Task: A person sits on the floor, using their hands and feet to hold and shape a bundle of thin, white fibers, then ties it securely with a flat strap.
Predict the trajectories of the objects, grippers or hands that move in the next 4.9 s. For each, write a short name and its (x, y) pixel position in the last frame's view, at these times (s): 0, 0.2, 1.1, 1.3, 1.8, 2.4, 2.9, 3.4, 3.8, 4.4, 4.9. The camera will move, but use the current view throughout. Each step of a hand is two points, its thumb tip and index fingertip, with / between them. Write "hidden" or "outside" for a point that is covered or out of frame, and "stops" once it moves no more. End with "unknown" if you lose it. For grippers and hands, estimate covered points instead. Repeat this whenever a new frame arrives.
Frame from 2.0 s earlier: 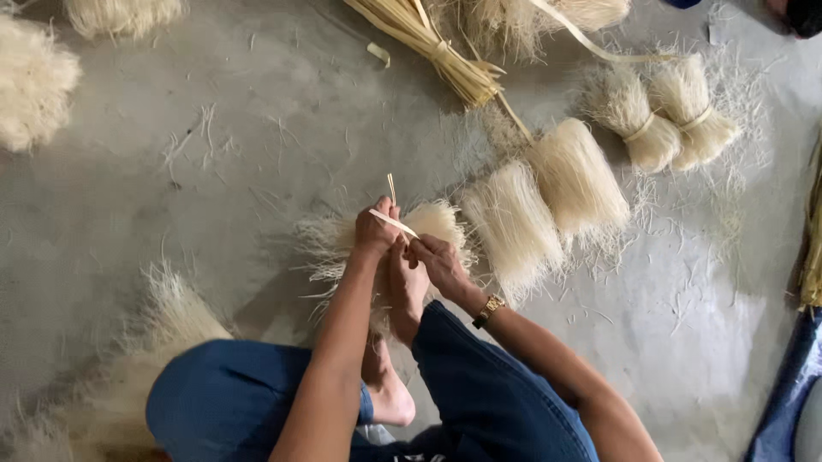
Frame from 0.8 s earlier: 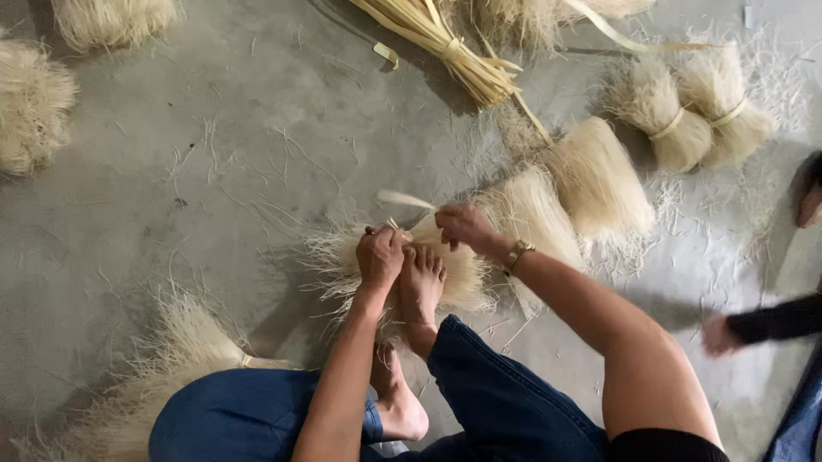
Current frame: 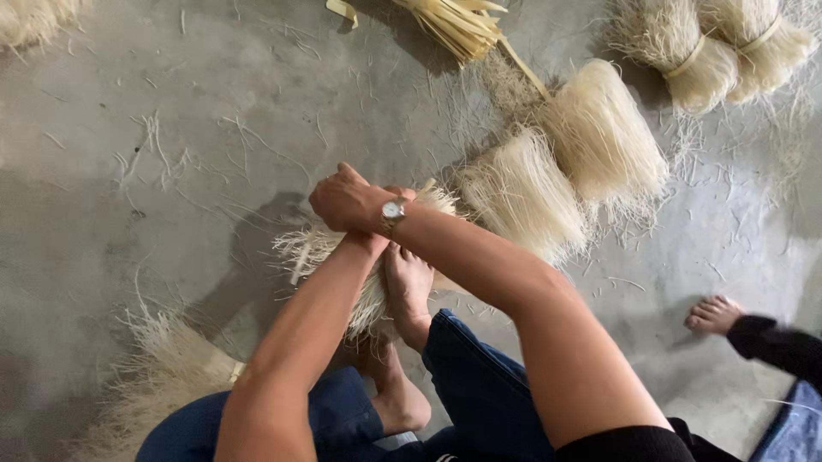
bundle of white fibers: (366, 257) (379, 264) (391, 265) (391, 268) (382, 265) (383, 267) (388, 265) stops
flat pale tying strap: (328, 202) (317, 203) (387, 213) (392, 217) (390, 232) (398, 218) (357, 193) (389, 211) (462, 182) (442, 164) (472, 179)
left hand: (428, 222)/(427, 225) (406, 218)/(406, 221) (397, 236)/(397, 234) (404, 220)/(403, 217) (392, 213)/(385, 216) (416, 240)/(411, 244) (409, 228)/(408, 233) (412, 226)/(411, 233) (410, 232)/(402, 221) (399, 235)/(400, 219) (410, 229)/(406, 234)
right hand: (333, 211)/(339, 212) (379, 211)/(379, 205) (392, 263)/(371, 251) (389, 259)/(370, 249) (402, 251)/(401, 250) (384, 189)/(381, 191) (366, 194)/(333, 186) (407, 222)/(413, 221) (407, 215)/(414, 227) (394, 221)/(409, 216) (422, 226)/(427, 226)

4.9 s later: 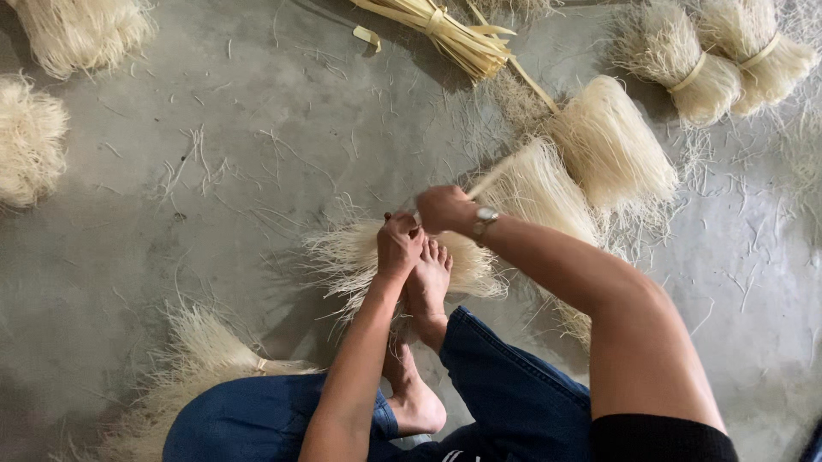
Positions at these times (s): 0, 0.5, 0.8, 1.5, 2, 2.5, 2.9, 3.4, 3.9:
flat pale tying strap: (482, 185) (487, 199) (461, 174) (421, 272) (421, 257) (421, 257) (421, 267) (419, 269) (426, 267)
left hand: (423, 231)/(419, 235) (419, 232)/(412, 236) (418, 228)/(416, 237) (434, 259)/(411, 215) (417, 231)/(403, 233) (419, 231)/(401, 227) (408, 242)/(402, 243) (414, 242)/(408, 240) (420, 240)/(415, 239)
right hand: (435, 230)/(439, 230) (410, 238)/(420, 236) (419, 220)/(425, 226) (435, 266)/(423, 269) (419, 211)/(423, 216) (413, 222)/(417, 220) (415, 225)/(416, 225) (406, 221)/(406, 228) (415, 224)/(418, 226)

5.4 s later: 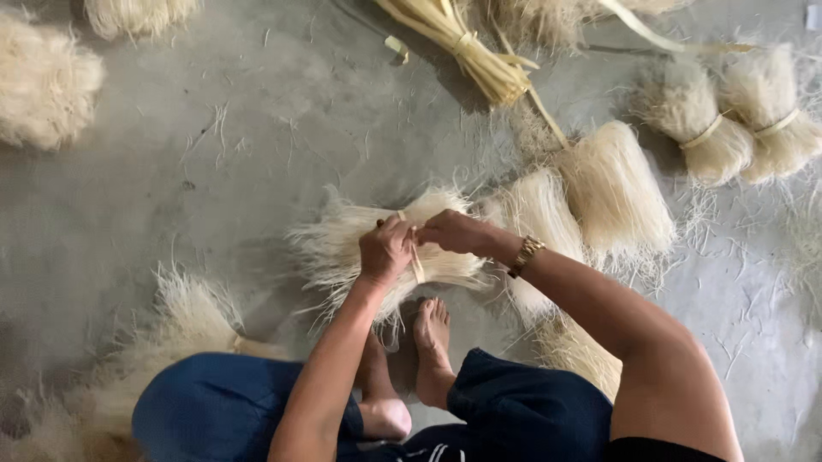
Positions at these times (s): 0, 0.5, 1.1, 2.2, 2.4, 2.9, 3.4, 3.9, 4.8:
bundle of white fibers: (396, 250) (386, 234) (388, 240) (386, 248) (386, 251) (384, 251) (388, 253) (388, 253) (389, 265)
flat pale tying strap: (416, 259) (409, 241) (406, 247) (405, 251) (405, 258) (404, 256) (405, 252) (404, 249) (403, 275)
left hand: (414, 234)/(413, 233) (401, 207)/(401, 215) (410, 224)/(402, 227) (400, 232)/(394, 234) (393, 224)/(390, 227) (397, 242)/(396, 245) (389, 222)/(384, 220) (393, 208)/(388, 215) (397, 236)/(401, 242)
right hand: (418, 242)/(421, 250) (407, 203)/(411, 210) (397, 232)/(402, 231) (395, 209)/(395, 213) (385, 231)/(390, 233) (409, 259)/(406, 260) (392, 216)/(393, 218) (401, 206)/(404, 211) (400, 239)/(401, 234)

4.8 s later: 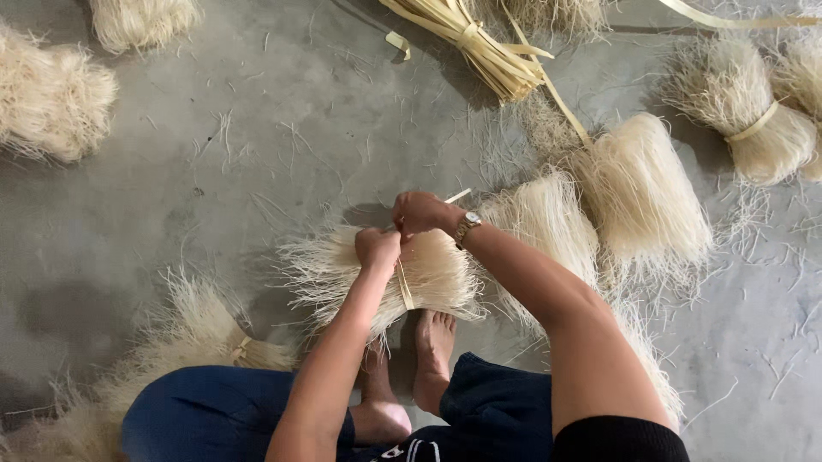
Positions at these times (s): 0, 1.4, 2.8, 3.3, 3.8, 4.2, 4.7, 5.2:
bundle of white fibers: (389, 272) (386, 286) (324, 85) (140, 25) outside outside outside outside
flat pale tying strap: (403, 282) (402, 284) (368, 112) (156, 8) outside outside outside outside
left hand: (396, 243)/(401, 249) (387, 266)/(386, 263) (336, 146)/(349, 142) (142, 105)/(193, 81) (153, 102)/(178, 67) (103, 98)/(139, 64) (32, 107)/(91, 66) (1, 122)/(69, 73)
right hand: (401, 245)/(402, 240) (391, 253)/(392, 242) (387, 135)/(385, 94) (357, 90)/outside outside (266, 10)/outside (336, 60)/(316, 56) (299, 156)/(313, 166)

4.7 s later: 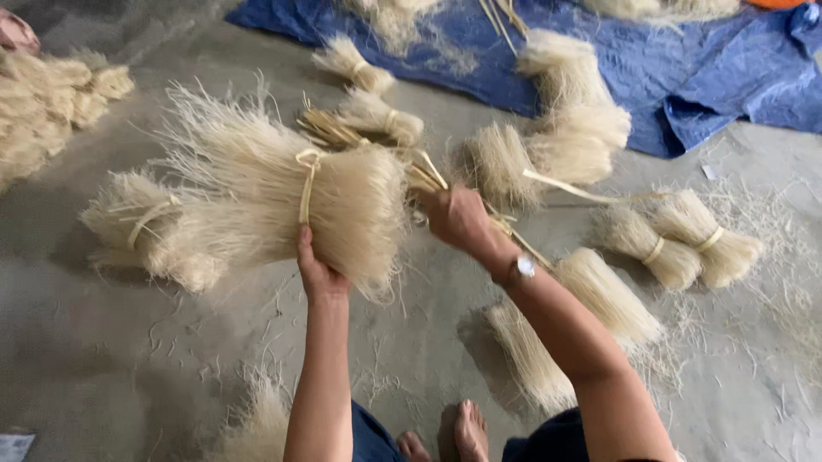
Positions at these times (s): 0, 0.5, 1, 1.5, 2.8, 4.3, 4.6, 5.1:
bundle of white fibers: (298, 199) (278, 203) (279, 199) (278, 200) (397, 248) (427, 256) (426, 250) (412, 259)
flat pale tying strap: (308, 187) (286, 191) (295, 187) (284, 193) (412, 278) (412, 290) (413, 284) hidden
left hand: (302, 228)/(314, 217) (289, 233)/(304, 219) (297, 230)/(306, 219) (290, 235)/(306, 216) (382, 293)/(368, 253) (404, 297)/(379, 257) (409, 294)/(376, 262) (372, 293)/(357, 263)
right hand: (430, 208)/(419, 208) (395, 260)/(401, 266) (387, 264)/(392, 271) (398, 259)/(404, 269) (490, 184)/(484, 104) (451, 215)/(429, 182) (448, 195)/(459, 191) (506, 191)/(497, 122)

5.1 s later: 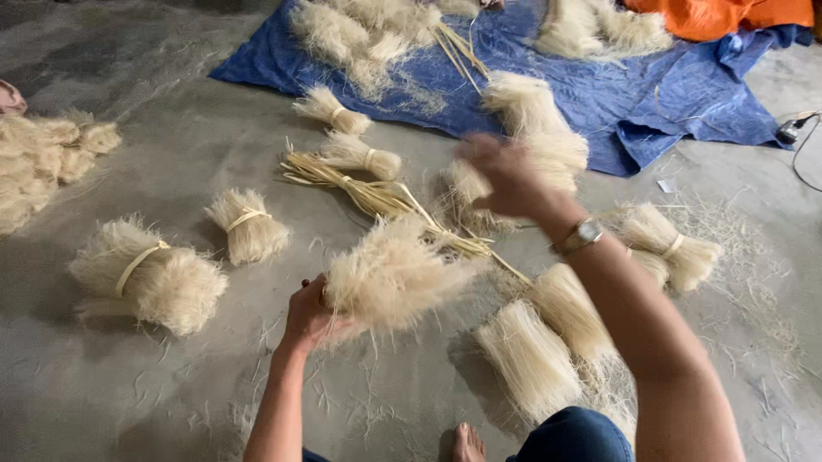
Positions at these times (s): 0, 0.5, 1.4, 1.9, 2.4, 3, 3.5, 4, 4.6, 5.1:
bundle of white fibers: (392, 282) (388, 298) (327, 277) (383, 291) (370, 271) (364, 278) (365, 283) (360, 293) (344, 284) (319, 241)
flat pale tying strap: hidden hidden (353, 303) (367, 299) (383, 296) (379, 302) (382, 312) (374, 321) (366, 306) (348, 261)
left hand: (356, 317)/(340, 290) (333, 338)/(336, 330) (328, 318)/(306, 275) (383, 309)/(371, 287) (358, 306)/(347, 280) (351, 320)/(334, 291) (356, 327)/(341, 295) (344, 333)/(334, 290) (340, 317)/(328, 279) (325, 284)/(317, 269)
right hand: (470, 212)/(455, 153) (461, 236)/(444, 242) (432, 190)/(415, 185) (326, 289)/(283, 245) (425, 166)/(440, 110) (435, 160)/(419, 155) (363, 201)/(358, 200) (429, 230)/(418, 240) (434, 176)/(410, 179) (380, 249)/(362, 240)

